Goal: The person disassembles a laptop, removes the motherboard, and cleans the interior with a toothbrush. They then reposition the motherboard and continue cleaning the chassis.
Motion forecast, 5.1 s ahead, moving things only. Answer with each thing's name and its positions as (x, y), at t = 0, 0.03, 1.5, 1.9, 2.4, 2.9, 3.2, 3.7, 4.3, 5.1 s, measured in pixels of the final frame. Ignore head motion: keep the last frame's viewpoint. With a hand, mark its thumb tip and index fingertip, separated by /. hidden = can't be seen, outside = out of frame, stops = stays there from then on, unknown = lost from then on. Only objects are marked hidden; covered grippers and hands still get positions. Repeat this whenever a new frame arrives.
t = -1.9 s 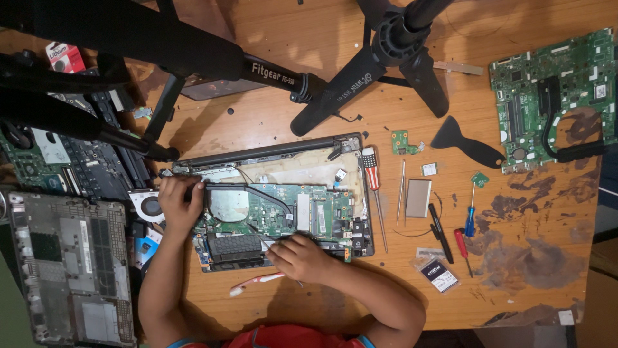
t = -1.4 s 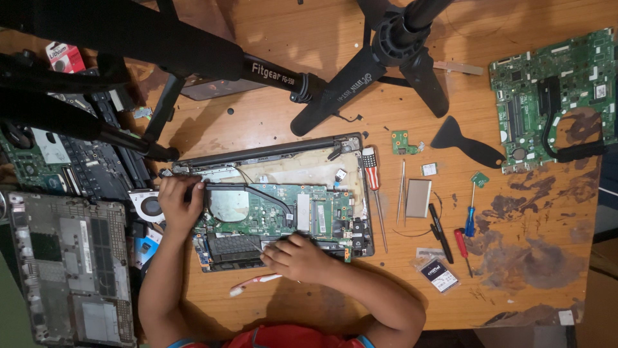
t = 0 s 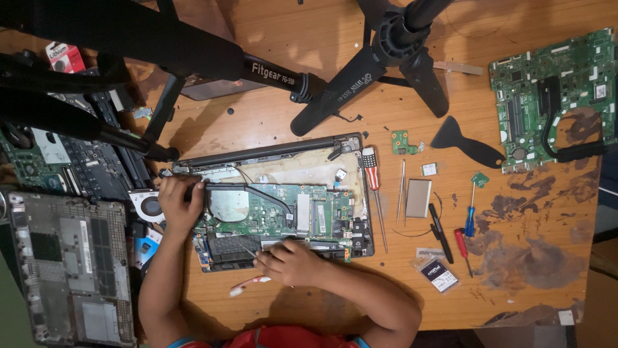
thin metal pry tool: (265, 264) (265, 264) (296, 242) stops
left hand: (201, 182)/(198, 180) (201, 182)/(198, 180) (178, 187)/(192, 180) (182, 188)/(194, 182) (201, 183)/(201, 181) stops
right hand: (268, 266)/(258, 260) (268, 267)/(259, 261) (288, 240)/(292, 239) (289, 239)/(292, 238) (286, 241)/(291, 240) (286, 241)/(290, 238) (286, 240)/(290, 239) (285, 240)/(290, 239) (287, 240)/(291, 239) (288, 242)/(285, 234)

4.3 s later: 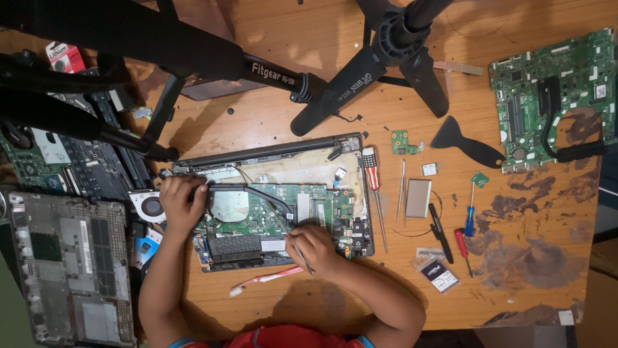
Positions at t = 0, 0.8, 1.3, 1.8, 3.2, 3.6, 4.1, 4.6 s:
thin metal pry tool: (294, 243) (295, 241) (287, 235) (282, 231) (331, 243) (320, 235) (314, 230) (321, 242)
right hand: (287, 240)/(291, 240) (288, 242)/(285, 234) (280, 242)/(275, 232) (282, 241)/(275, 228) (321, 238)/(323, 235) (314, 230)/(315, 223) (310, 230)/(309, 220) (319, 235)/(323, 231)

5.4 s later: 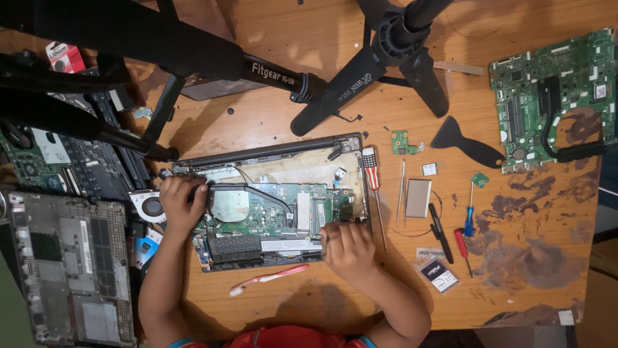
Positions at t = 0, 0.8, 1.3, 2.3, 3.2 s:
thin metal pry tool: (324, 240) (326, 243) (331, 242) (333, 240) (341, 246)

